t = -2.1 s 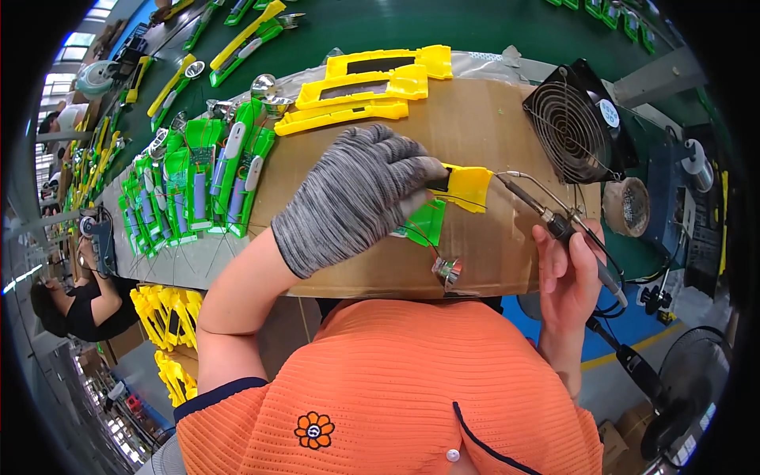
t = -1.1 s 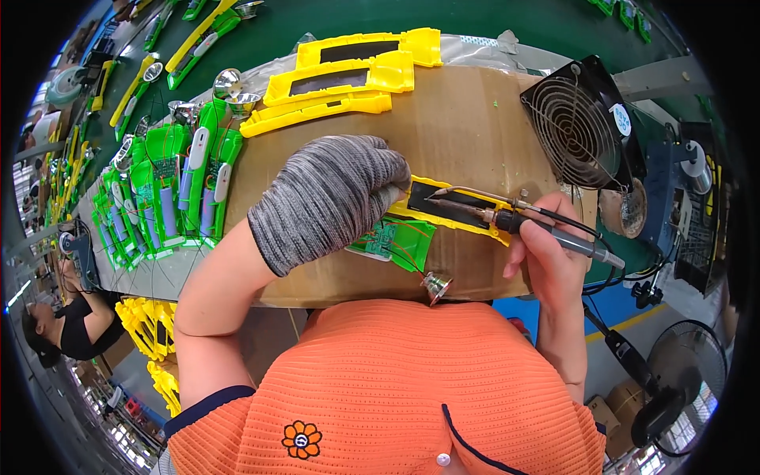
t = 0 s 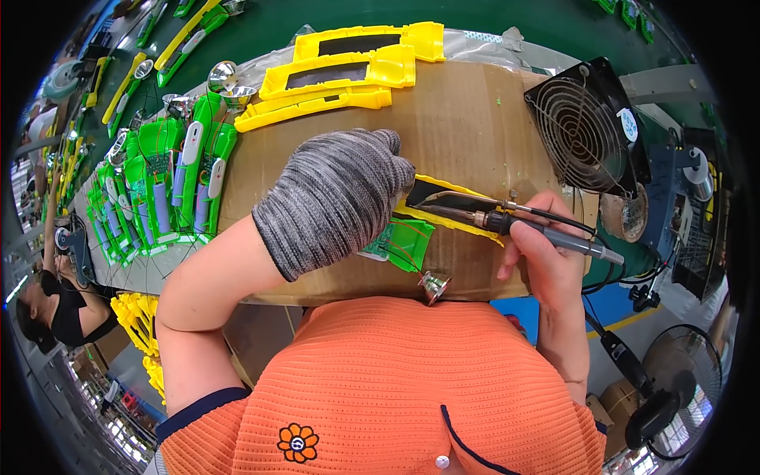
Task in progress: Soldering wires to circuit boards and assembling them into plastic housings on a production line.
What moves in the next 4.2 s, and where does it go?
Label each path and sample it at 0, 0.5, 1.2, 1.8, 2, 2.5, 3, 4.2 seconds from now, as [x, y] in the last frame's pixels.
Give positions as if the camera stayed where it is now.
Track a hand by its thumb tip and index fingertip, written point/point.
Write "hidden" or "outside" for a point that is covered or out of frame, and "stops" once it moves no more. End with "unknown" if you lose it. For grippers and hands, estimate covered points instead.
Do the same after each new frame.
soldering iron with solder feed tube: [501, 223] [533, 229] [543, 235] [528, 241] [524, 239] [545, 247] [543, 211] [503, 278]
yellow housing with black panel: [444, 204] [456, 208] [439, 191] [452, 199] [454, 200] [458, 202] [450, 192] [414, 184]
left hand: [391, 189]/[388, 182] [388, 189]/[385, 180] [429, 217]/[433, 202] [428, 206]/[421, 200] [429, 207]/[423, 200] [435, 205]/[428, 196] unknown
right hand: [516, 226]/[522, 218] [549, 232]/[551, 227] [560, 242]/[556, 236] [539, 249]/[552, 241] [534, 248]/[548, 241] [550, 258]/[562, 247] [563, 219]/[558, 217] [519, 285]/[523, 274]

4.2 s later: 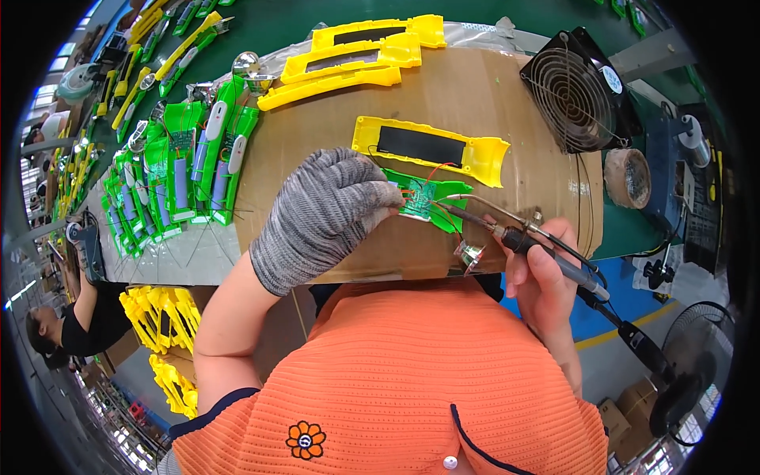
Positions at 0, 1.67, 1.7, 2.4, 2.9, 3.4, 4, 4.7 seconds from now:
soldering iron with solder feed tube: [519, 241] [560, 201] [559, 200] [566, 205] [566, 202] [567, 204] [570, 206] [552, 256]
yellow housing with black panel: [427, 148] [433, 151] [430, 153] outside outside stops
green housing with circuit board and reflector: [410, 197] [404, 199] [404, 199] outside [287, 10] stops
yellow housing with black panel: [328, 85] [328, 85] [328, 85] [328, 85] [348, 95] [371, 144] stops
green housing with circuit board and reflector: hidden hidden hidden outside outside outside outside [367, 226]
left hand: [388, 207]/[395, 196] [402, 140]/[412, 125] [399, 144]/[414, 126] [308, 12]/outside [327, 129]/[328, 110] outside [229, 5]/outside [364, 237]/[366, 223]
right hand: [535, 245]/[538, 237] [573, 206]/[571, 207] [575, 206]/[573, 208] [580, 210]/[579, 213] [579, 207]/[577, 210] [583, 211]/[579, 218] [583, 213]/[579, 218] [570, 264]/[571, 247]

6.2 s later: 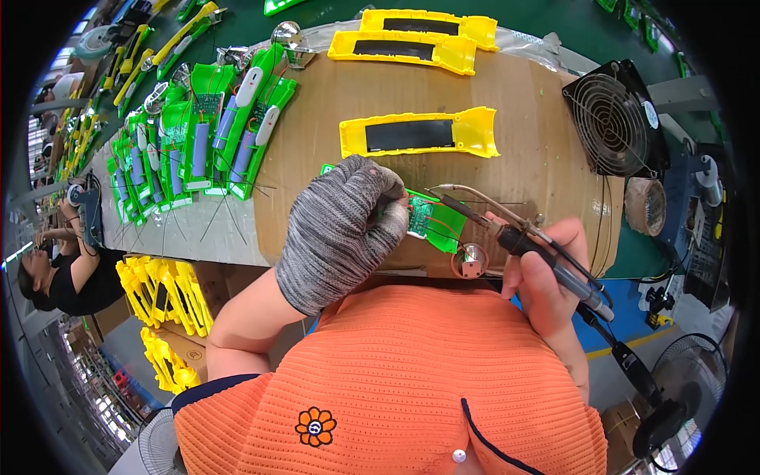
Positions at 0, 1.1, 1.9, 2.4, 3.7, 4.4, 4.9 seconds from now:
soldering iron with solder feed tube: [517, 241] [494, 244] [450, 159] [482, 138] [504, 246] [497, 244] [517, 247]
right hand: [521, 258]/[540, 240] [491, 268]/[519, 250] [428, 210]/[456, 175] [452, 193]/[466, 166] [517, 251]/[528, 236] [508, 247]/[522, 237] [531, 250]/[541, 240]

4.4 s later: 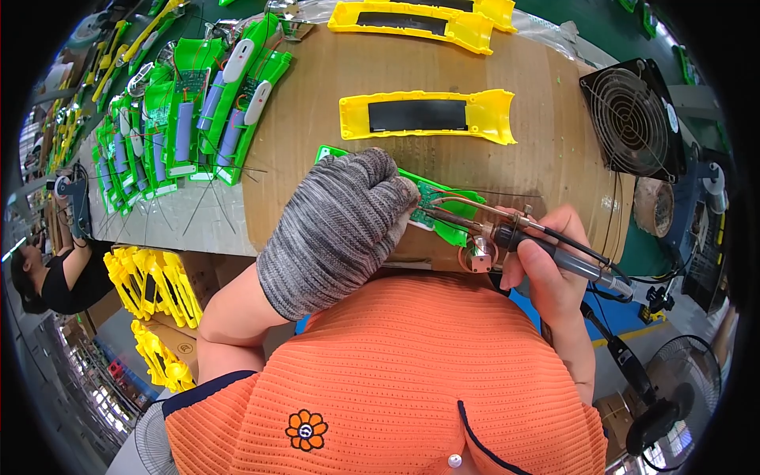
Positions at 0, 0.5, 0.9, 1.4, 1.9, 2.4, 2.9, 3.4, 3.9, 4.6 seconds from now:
soldering iron with solder feed tube: [509, 237] [530, 242] [595, 199] [601, 173] [580, 131] [554, 122] [561, 159] [555, 168] [548, 197] [532, 193]
yellow housing with black panel: [424, 115] [424, 115] [424, 115] [424, 115] [424, 115] [424, 115] [464, 136] [462, 136] [487, 172] [484, 171]
left hand: [404, 209]/[408, 197] [405, 209]/[406, 197] [405, 212]/[406, 197] [480, 208]/[496, 180] [482, 200]/[504, 178] [469, 187]/[492, 174] [415, 142]/[422, 131] [384, 152]/[389, 137] [430, 149]/[432, 140] [434, 151]/[429, 141]
right hand: [521, 242]/[537, 232] [545, 246]/[555, 236] [577, 258]/[613, 203] [578, 222]/[616, 182] [577, 171]/[599, 143] [557, 151]/[571, 130] [565, 181]/[577, 162] [575, 185]/[575, 173] [565, 201]/[570, 197] [547, 196]/[553, 193]

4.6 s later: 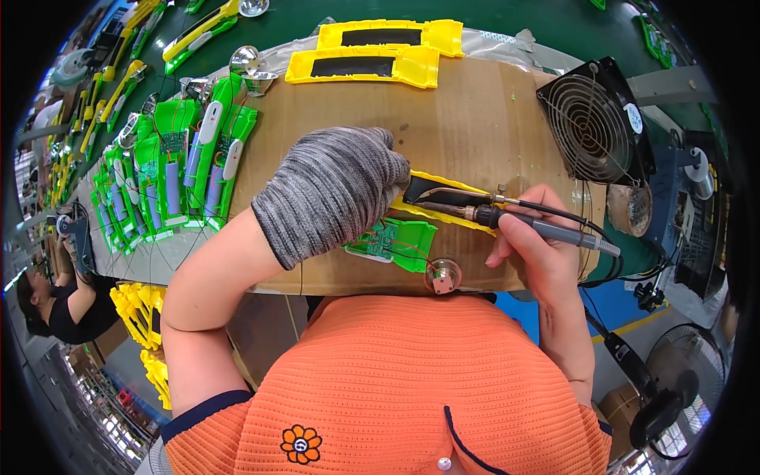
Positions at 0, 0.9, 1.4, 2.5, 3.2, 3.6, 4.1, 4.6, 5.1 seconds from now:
soldering iron with solder feed tube: [490, 216] [490, 217] [516, 217] [540, 231] [552, 240] [534, 231] [523, 233] [543, 237] [547, 219]
yellow housing with black panel: [443, 199] [444, 198] [450, 202] [452, 201] [445, 198] [449, 200] [451, 201] [452, 203] [458, 206]
left hand: [392, 188]/[389, 178] [389, 188]/[388, 177] [392, 186]/[388, 177] [366, 209]/[383, 192] [428, 215]/[432, 204] [428, 211]/[422, 202] stops
right hand: [505, 218]/[512, 213] [503, 222]/[514, 215] [533, 219]/[537, 210] [555, 241]/[557, 230] [569, 244]/[572, 239] [545, 238]/[557, 228] [531, 245]/[547, 236] [551, 246]/[566, 237] [557, 233]/[560, 228]

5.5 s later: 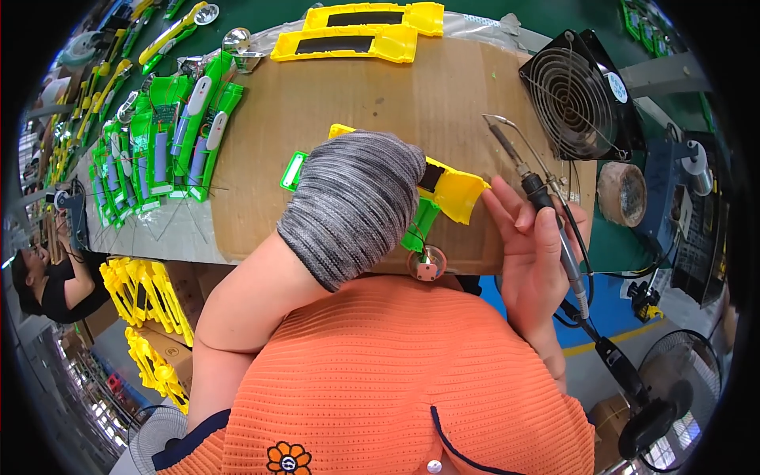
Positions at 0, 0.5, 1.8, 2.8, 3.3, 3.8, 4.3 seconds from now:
soldering iron with solder feed tube: [537, 191] [516, 130] [476, 227] [465, 221] [461, 224] [532, 201] [546, 202]
yellow housing with black panel: [427, 177] [403, 130] [375, 127] [375, 127] [375, 127] [375, 127] [381, 170]
green housing with circuit board and reflector: [418, 223] [393, 177] [372, 182] [374, 180] [376, 182] [379, 182] [382, 202]
left hand: [406, 184]/[400, 176] [378, 138]/[371, 129] [347, 196]/[353, 176] [339, 196]/[349, 177] [346, 199]/[353, 178] [344, 190]/[348, 168] [329, 196]/[365, 138]
right hand: [547, 214]/[553, 199] [534, 152]/[532, 139] [492, 230]/[502, 225] [481, 225]/[492, 222] [478, 229]/[490, 225] [547, 207]/[547, 209] [561, 209]/[561, 214]

